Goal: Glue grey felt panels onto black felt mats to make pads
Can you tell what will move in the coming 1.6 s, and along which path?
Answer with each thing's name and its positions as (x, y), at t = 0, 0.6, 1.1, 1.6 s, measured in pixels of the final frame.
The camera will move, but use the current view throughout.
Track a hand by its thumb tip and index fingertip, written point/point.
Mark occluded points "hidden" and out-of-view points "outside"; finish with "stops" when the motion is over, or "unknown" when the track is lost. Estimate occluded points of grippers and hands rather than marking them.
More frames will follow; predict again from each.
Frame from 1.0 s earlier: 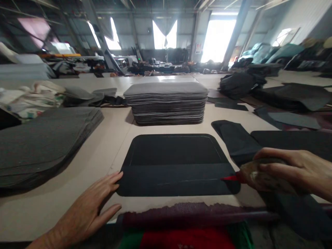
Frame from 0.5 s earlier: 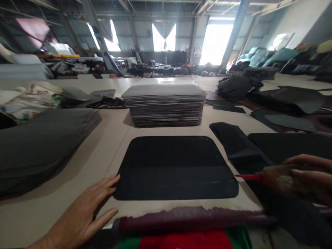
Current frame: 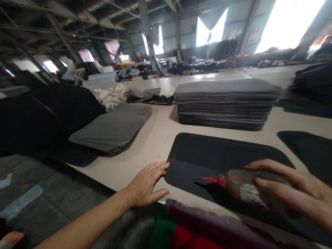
glue bottle with red nozzle: (249, 187) (194, 174) (198, 176) (217, 179)
left hand: (167, 192)/(168, 175) (167, 194)/(168, 174) (167, 193)/(169, 168) (167, 192)/(169, 167)
right hand: (258, 176)/(248, 171) (199, 167)/(195, 167) (202, 169)/(197, 168) (218, 169)/(213, 168)

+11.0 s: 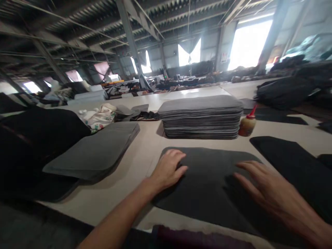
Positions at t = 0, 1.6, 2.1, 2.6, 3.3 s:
grey felt panel: (210, 187) (215, 198) (210, 135) (203, 54) (195, 100)
left hand: (186, 169)/(187, 157) (166, 222)/(174, 203) unknown

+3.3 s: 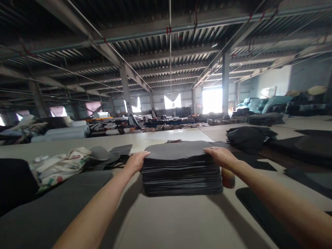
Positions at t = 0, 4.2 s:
grey felt panel: (176, 149) (181, 156)
left hand: (150, 159)/(150, 154) outside
right hand: (213, 154)/(203, 152) outside

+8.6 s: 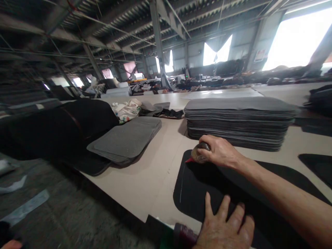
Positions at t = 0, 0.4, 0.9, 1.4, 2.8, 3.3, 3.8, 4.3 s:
glue bottle with red nozzle: (200, 153) (209, 144) (272, 153) outside outside (232, 206) (227, 177) (235, 154)
left hand: (254, 243)/(257, 215) (256, 243)/(257, 216) outside/(251, 216) (224, 201)/(213, 173) (210, 174)/(208, 164) (213, 167)/(209, 164) (179, 164)/(183, 167) (173, 179)/(180, 179)
right hand: (200, 148)/(201, 147) (208, 138)/(210, 136) (275, 144)/(275, 141) outside outside (236, 202)/(232, 194) (232, 169)/(231, 167) (238, 148)/(241, 148)

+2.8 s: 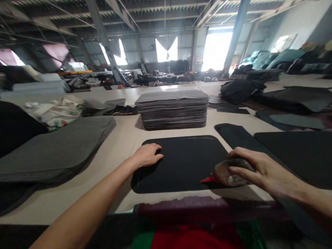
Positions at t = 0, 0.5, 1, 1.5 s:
glue bottle with red nozzle: (229, 173) (171, 171) (170, 152) (177, 135)
left hand: (163, 156)/(161, 149) (164, 149)/(161, 149) (132, 156)/(138, 158) (128, 172)/(137, 169)
right hand: (229, 167)/(227, 162) (173, 167)/(171, 163) (171, 145)/(173, 145) (178, 129)/(181, 129)

